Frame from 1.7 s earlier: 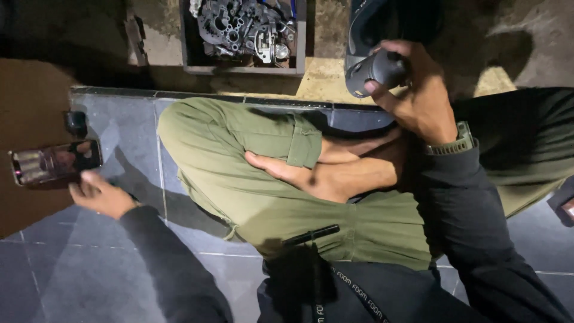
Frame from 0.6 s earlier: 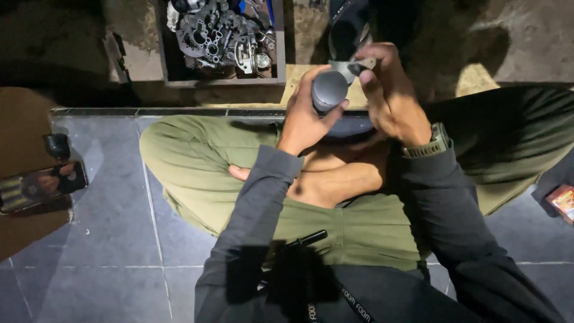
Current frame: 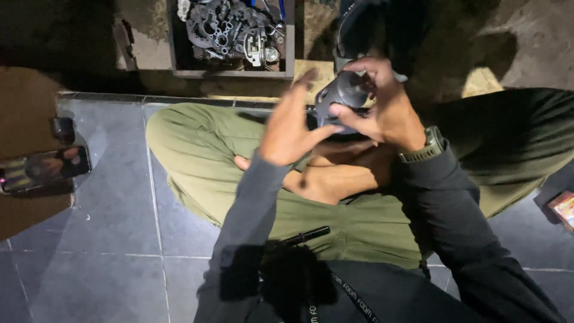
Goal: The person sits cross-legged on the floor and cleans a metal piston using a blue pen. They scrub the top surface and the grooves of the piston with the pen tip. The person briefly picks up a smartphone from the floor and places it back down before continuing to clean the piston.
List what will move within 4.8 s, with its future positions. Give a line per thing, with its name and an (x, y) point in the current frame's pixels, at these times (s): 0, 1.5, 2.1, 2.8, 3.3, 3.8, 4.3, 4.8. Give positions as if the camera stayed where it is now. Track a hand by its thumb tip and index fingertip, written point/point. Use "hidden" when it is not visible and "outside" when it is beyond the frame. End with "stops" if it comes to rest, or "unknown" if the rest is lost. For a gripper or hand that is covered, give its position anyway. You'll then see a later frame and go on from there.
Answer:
metal piston: (343, 96) (358, 85) (360, 84) (361, 83) (361, 83) (368, 87) (341, 90) (339, 89)
left hand: (341, 130)/(313, 85) (58, 169)/(38, 177) (61, 158)/(34, 179) (54, 159)/(31, 175) (125, 168)/(99, 170) (362, 105)/(353, 68) (354, 105)/(339, 67) (352, 104)/(340, 65)
right hand: (335, 113)/(352, 68) (346, 97)/(362, 60) (349, 96)/(365, 59) (350, 94)/(366, 61) (350, 95)/(366, 57) (356, 98)/(374, 53) (376, 77)/(372, 59) (363, 88)/(365, 75)

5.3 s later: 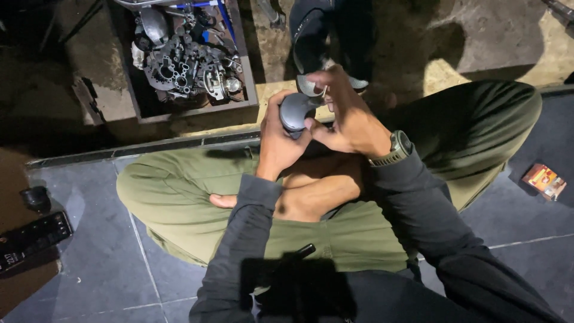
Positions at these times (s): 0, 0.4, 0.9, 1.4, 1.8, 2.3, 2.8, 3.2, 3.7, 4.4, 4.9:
metal piston: (297, 113) (300, 113) (302, 115) (309, 115) (309, 117) (317, 109) (295, 128) (296, 124) (291, 129) (290, 125) (294, 126)
blue pen: (323, 97) hidden hidden hidden hidden hidden hidden hidden (345, 101) (346, 97) (348, 92)
left hand: (310, 127)/(292, 89) (313, 130)/(296, 93) (309, 134)/(296, 96) (163, 180)/(116, 174) (70, 227)/(38, 256) (55, 249)/(58, 253) (244, 161)/(214, 131) (310, 141)/(292, 105) stops
right hand: (307, 121)/(308, 77) (297, 133)/(302, 77) (293, 142)/(292, 93) (304, 133)/(307, 89) (306, 131)/(311, 93) (313, 124)/(320, 86) (294, 144)/(295, 99) (302, 122)/(295, 92) (297, 122)/(278, 90) (293, 127)/(303, 118) (305, 112)/(316, 105)

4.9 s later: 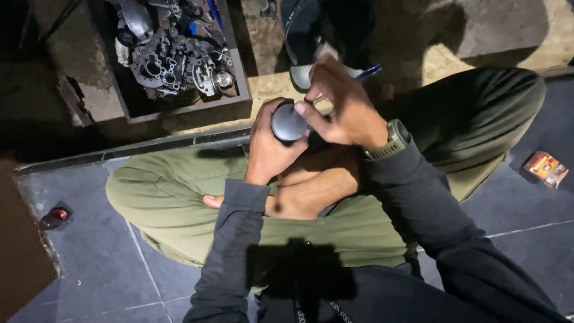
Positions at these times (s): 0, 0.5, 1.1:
right hand: (298, 109)/(310, 101) (289, 123)/(300, 118) (297, 110)/(309, 105)

